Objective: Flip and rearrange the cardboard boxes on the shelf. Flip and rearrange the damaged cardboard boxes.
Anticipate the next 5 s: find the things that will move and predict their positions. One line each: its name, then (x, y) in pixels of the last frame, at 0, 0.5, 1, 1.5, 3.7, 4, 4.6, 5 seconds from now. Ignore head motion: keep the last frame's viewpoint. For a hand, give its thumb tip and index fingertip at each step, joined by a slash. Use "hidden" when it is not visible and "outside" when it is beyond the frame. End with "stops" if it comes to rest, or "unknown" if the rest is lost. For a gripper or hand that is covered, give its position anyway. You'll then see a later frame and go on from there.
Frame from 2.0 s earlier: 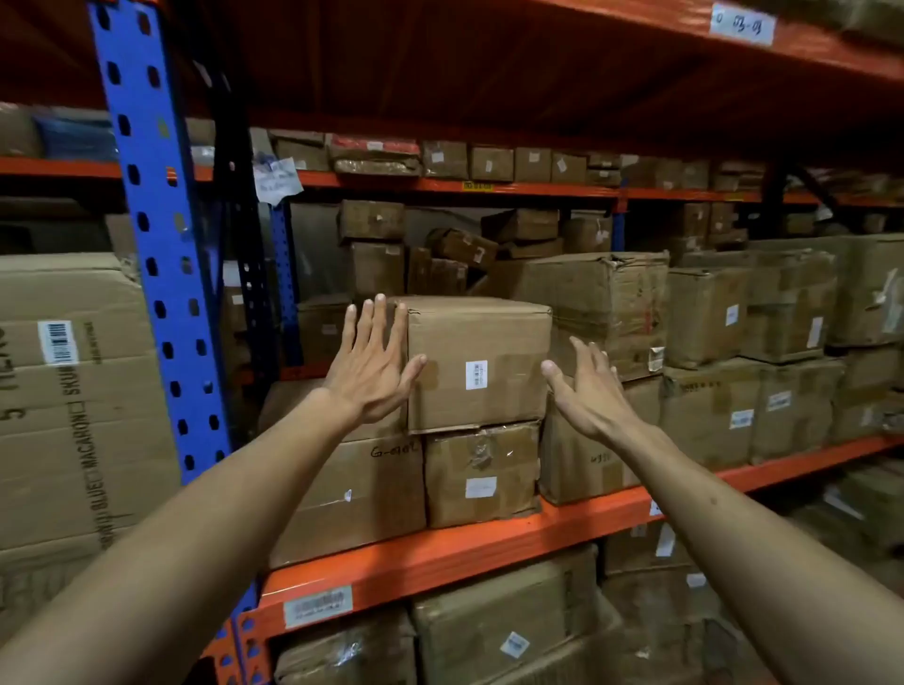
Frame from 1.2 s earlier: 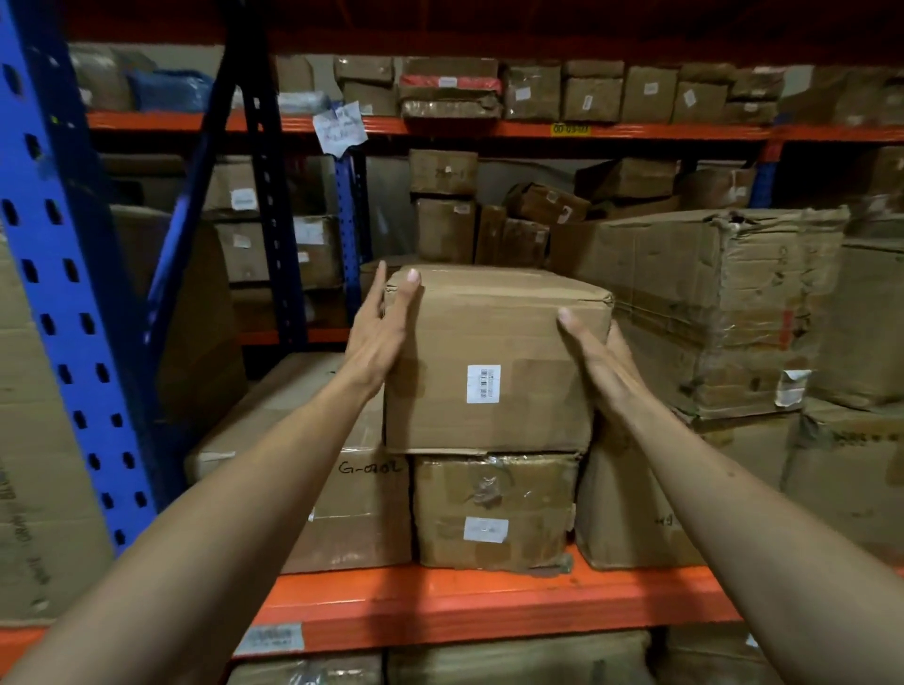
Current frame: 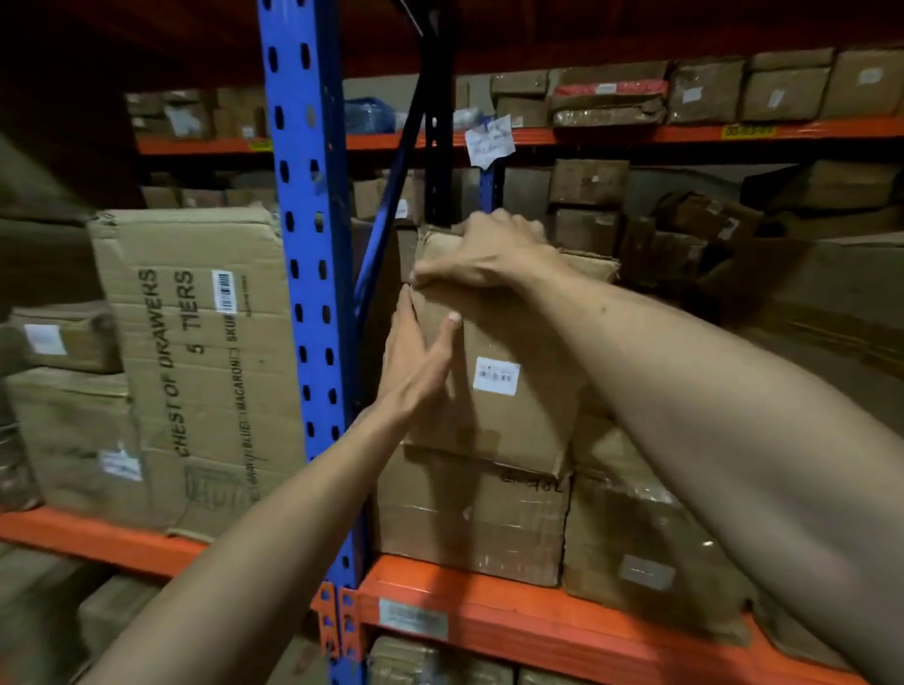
plain cardboard box with barcode label: (501, 360) (487, 351) (453, 348) (442, 347) (450, 336) stops
crumpled taped cardboard box with red mark: (819, 325) (819, 325) (819, 325) (819, 325) outside outside (804, 320) (650, 411)
left hand: (458, 311)/(412, 280) (449, 259)/(436, 217) (417, 249)/(399, 253) (446, 258)/(420, 226) outside outside outside/(836, 254) (675, 441)/(612, 415)
right hand: (406, 268)/(459, 242) (523, 309)/(612, 243) (471, 401)/(488, 363) (516, 393)/(586, 338) unknown

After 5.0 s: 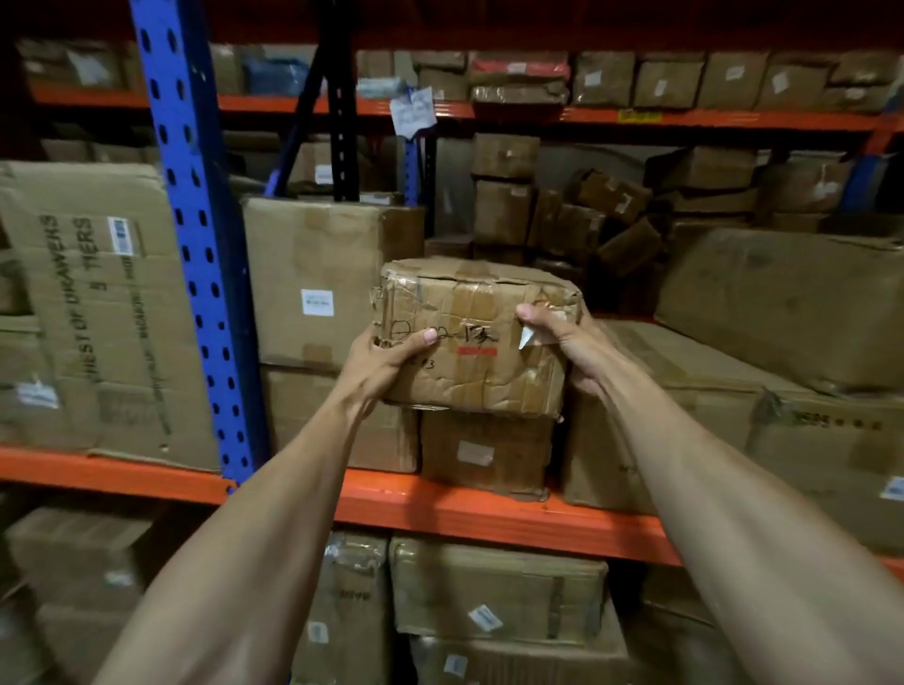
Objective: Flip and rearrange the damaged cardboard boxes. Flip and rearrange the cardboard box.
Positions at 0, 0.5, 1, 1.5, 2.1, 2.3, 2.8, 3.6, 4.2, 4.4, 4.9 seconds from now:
crumpled taped cardboard box with red mark: (476, 336) (470, 333) (469, 326) (479, 314) stops
small brown cardboard box with white label: (791, 311) (791, 311) (791, 311) (791, 311) (791, 311) (852, 315) (830, 321) (837, 332) (786, 281) (746, 297) (725, 314)
left hand: (436, 334)/(417, 327) (438, 335)/(433, 275) (436, 332)/(434, 277) (529, 316)/(514, 233) outside/(874, 220) outside/(884, 227) (864, 251)/(843, 244) outside/(842, 235) (773, 206)/(730, 252) (776, 211)/(725, 234) (776, 254)/(733, 166)
right hand: (513, 310)/(545, 291) (493, 316)/(538, 290) (493, 312)/(534, 294) (620, 262)/(665, 267) outside outside outside outside outside/(894, 280) (839, 210)/(838, 239) (867, 279)/(823, 326)

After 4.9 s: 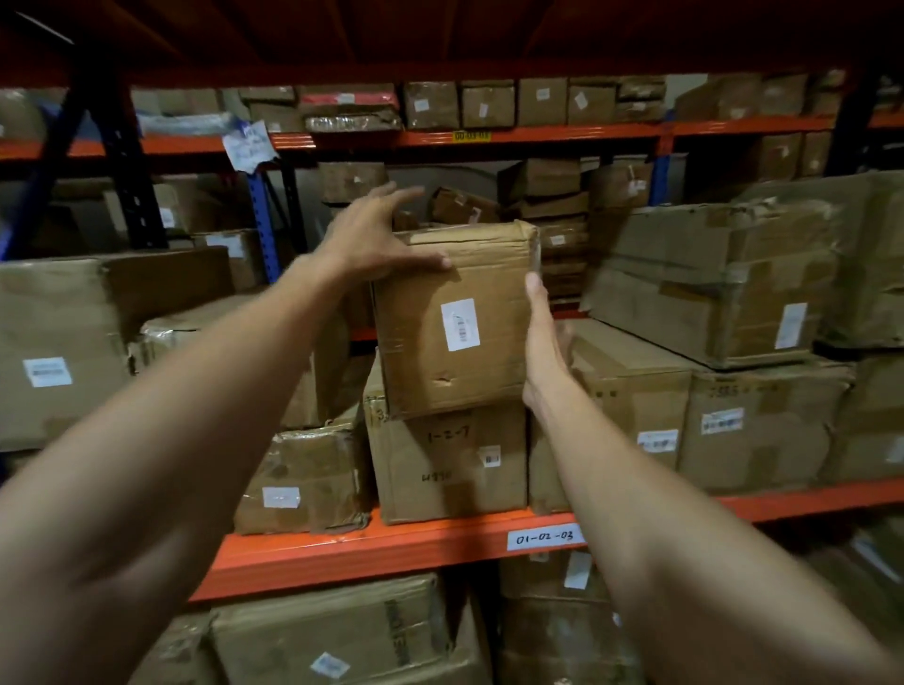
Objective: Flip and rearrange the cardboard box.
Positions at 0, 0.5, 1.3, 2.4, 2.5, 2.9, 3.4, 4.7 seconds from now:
small brown cardboard box with white label: (455, 319) (455, 325) (442, 289) (350, 316) (346, 317) (338, 306) (613, 272) (613, 272)
long cardboard box with brown tape: (720, 282) (720, 282) (720, 282) (720, 282) (720, 282) (720, 282) (720, 282) (805, 309)
left hand: (450, 263)/(416, 186) (475, 220)/(425, 245) (379, 298)/(343, 305) (352, 328)/(341, 253) (352, 331)/(344, 254) (387, 325)/(349, 232) (641, 316)/(611, 222) (884, 238)/(816, 187)
right hand: (529, 275)/(547, 315) (535, 369)/(484, 354) (520, 164)/(545, 203) (430, 248)/(451, 251) (430, 251)/(452, 254) (445, 240)/(465, 257) (788, 198)/(784, 219) outside/(885, 310)

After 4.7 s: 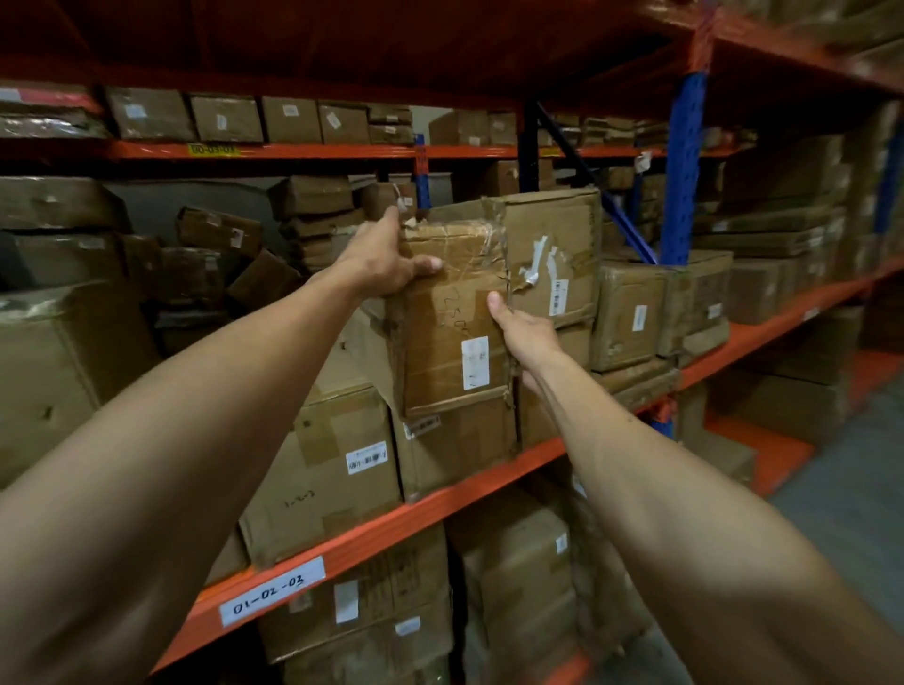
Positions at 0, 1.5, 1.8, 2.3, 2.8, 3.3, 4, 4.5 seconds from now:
long cardboard box with brown tape: (438, 318) (360, 292) (271, 253) (234, 350) (227, 368) (225, 360) (214, 358) (207, 360)
left hand: (444, 258)/(405, 215) (351, 151)/(326, 223) (152, 136)/(207, 198) (98, 305)/(151, 326) (136, 331)/(90, 302) (180, 406)/(144, 320) (151, 388)/(142, 314) (149, 386)/(138, 318)
right hand: (485, 290)/(491, 312) (461, 295)/(415, 299) (381, 208)/(346, 226) (305, 279)/(284, 314) (257, 342)/(299, 279) (250, 347)/(282, 292) (259, 355)/(289, 294) (266, 360)/(288, 287)

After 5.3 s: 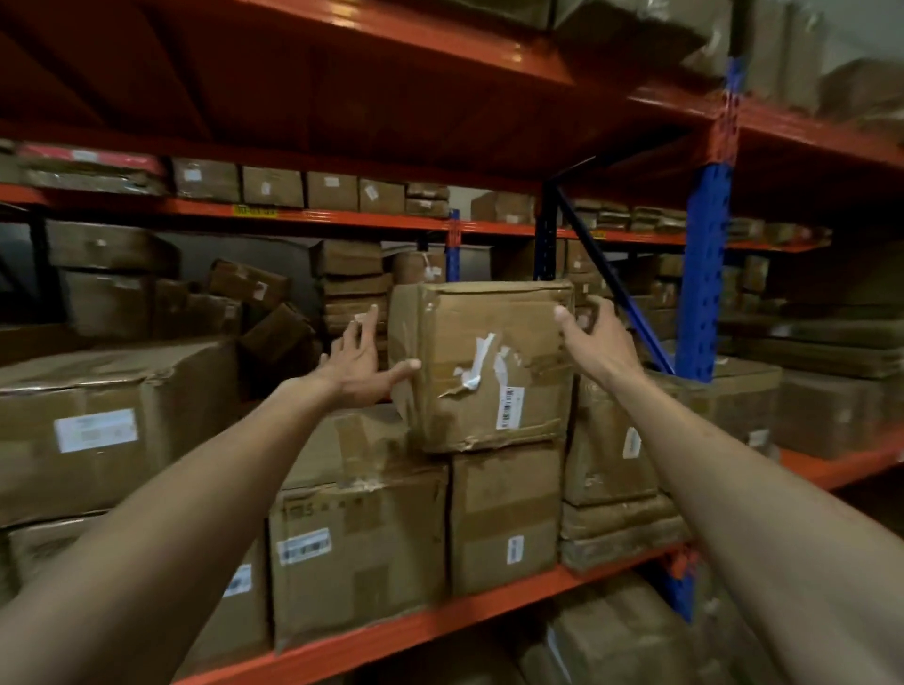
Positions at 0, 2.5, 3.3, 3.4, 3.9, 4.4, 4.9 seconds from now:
large cardboard box with torn white label: (487, 364) (363, 360) (291, 394) (291, 393) (295, 389) (289, 389) (326, 381)
left hand: (419, 362)/(374, 305) (287, 319)/(249, 357) (224, 402)/(177, 286) (220, 398)/(200, 272) (236, 403)/(217, 295) (279, 391)/(247, 336) (464, 370)/(453, 324)
right hand: (557, 305)/(590, 297) (467, 317)/(438, 344) (363, 329)/(369, 361) (361, 329)/(369, 360) (352, 330)/(381, 339) (346, 350)/(380, 307) (521, 353)/(531, 320)

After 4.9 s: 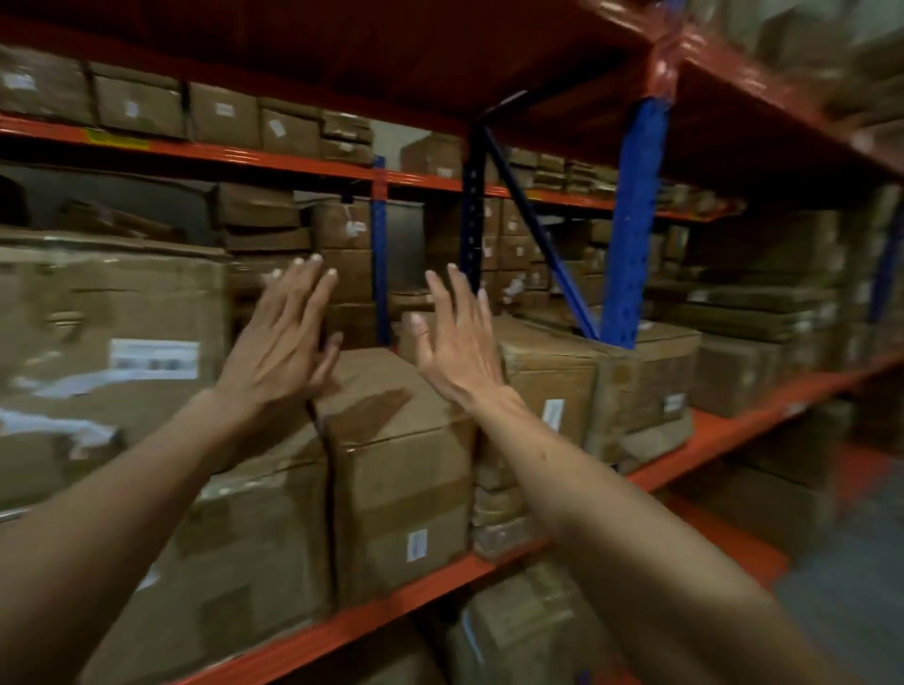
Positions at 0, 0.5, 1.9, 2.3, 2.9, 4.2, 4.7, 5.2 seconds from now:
long cardboard box with dented corner: (530, 393) (566, 392) (665, 442) (641, 438) (665, 448) (510, 395) (412, 360) (380, 349)
left hand: (340, 338)/(326, 276) (525, 342)/(507, 332) (651, 377)/(532, 364) (671, 455)/(639, 363) (669, 444)/(622, 368) (456, 457)/(339, 406) (321, 421)/(341, 282) (308, 407)/(325, 276)
right hand: (418, 315)/(433, 274) (629, 366)/(611, 377) (684, 388)/(685, 384) (684, 483)/(610, 487) (695, 495)/(611, 485) (514, 361)/(496, 316) (416, 326)/(421, 298) (394, 320)/(409, 297)

